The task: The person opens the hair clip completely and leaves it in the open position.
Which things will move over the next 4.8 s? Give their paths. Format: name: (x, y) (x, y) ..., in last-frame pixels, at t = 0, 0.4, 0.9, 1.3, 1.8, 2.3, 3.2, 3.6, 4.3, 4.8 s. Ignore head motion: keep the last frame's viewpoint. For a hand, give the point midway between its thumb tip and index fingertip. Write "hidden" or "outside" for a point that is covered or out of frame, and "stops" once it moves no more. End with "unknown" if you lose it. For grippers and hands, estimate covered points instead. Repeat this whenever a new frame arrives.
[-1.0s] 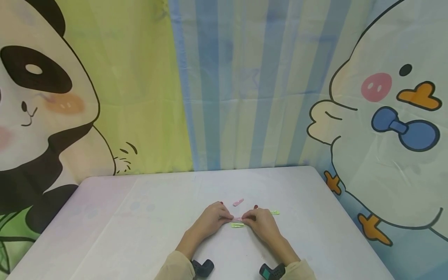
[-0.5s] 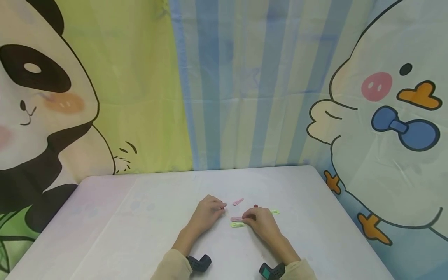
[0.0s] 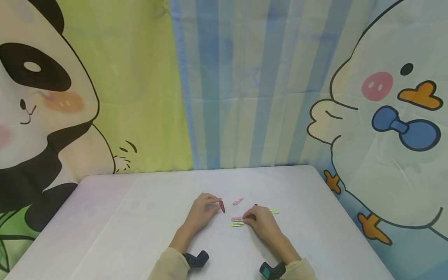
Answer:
dark red snap hair clip: (222, 206) (222, 206) (222, 206) (221, 208) (223, 208) (224, 207) (224, 207) (225, 206) (226, 203) (232, 204)
left hand: (218, 205) (216, 203) (219, 202) (221, 203) (222, 205) (221, 205) (220, 207) (221, 207) (222, 204) (227, 203)
right hand: (242, 221) (242, 221) (247, 216) (239, 212) (232, 211) (230, 210) (228, 210) (228, 209) (230, 205) (236, 205)

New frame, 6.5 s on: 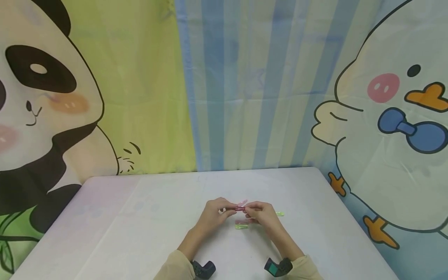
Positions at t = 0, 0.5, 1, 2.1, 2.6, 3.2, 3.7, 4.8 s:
dark red snap hair clip: (239, 208) (239, 207) (239, 206) (242, 211) (242, 215) stops
left hand: (235, 210) (234, 209) (235, 208) (236, 215) (237, 217) stops
right hand: (243, 209) (242, 207) (243, 207) (246, 214) (246, 217) (246, 219) stops

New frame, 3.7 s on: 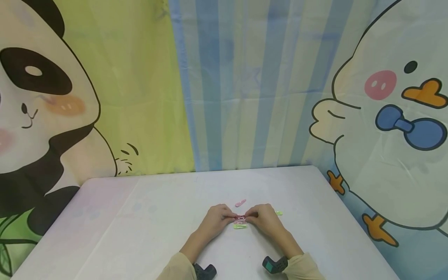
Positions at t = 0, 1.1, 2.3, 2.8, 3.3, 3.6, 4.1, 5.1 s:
left hand: (234, 219) (234, 220) (233, 207) (236, 205) stops
right hand: (243, 219) (244, 220) (246, 204) stops

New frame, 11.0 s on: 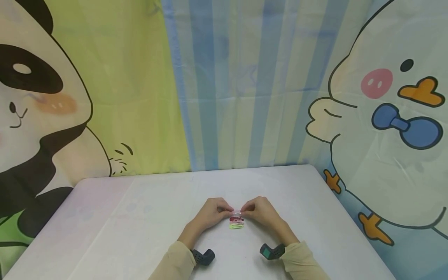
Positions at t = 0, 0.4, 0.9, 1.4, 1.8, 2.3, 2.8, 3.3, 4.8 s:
left hand: (231, 214) (231, 215) (231, 215) (231, 215) (231, 216) (231, 216) (231, 216) (231, 214) (237, 206)
right hand: (240, 215) (240, 216) (240, 217) (240, 217) (240, 217) (240, 217) (241, 216) (253, 205) (247, 213)

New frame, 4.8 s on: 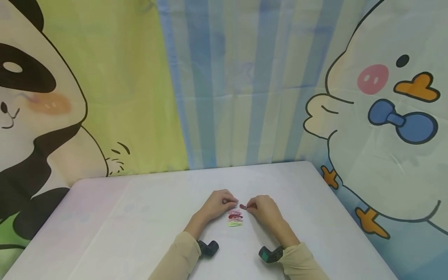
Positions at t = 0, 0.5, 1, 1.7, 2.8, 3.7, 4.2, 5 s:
dark red snap hair clip: (244, 207) (240, 206) (239, 205) (238, 200) (233, 196) (233, 200) stops
left hand: (236, 204) (236, 205) (236, 205) (234, 201) (227, 196) (227, 200) stops
right hand: (246, 210) (241, 208) (240, 206) (240, 202) (236, 198) (237, 201) stops

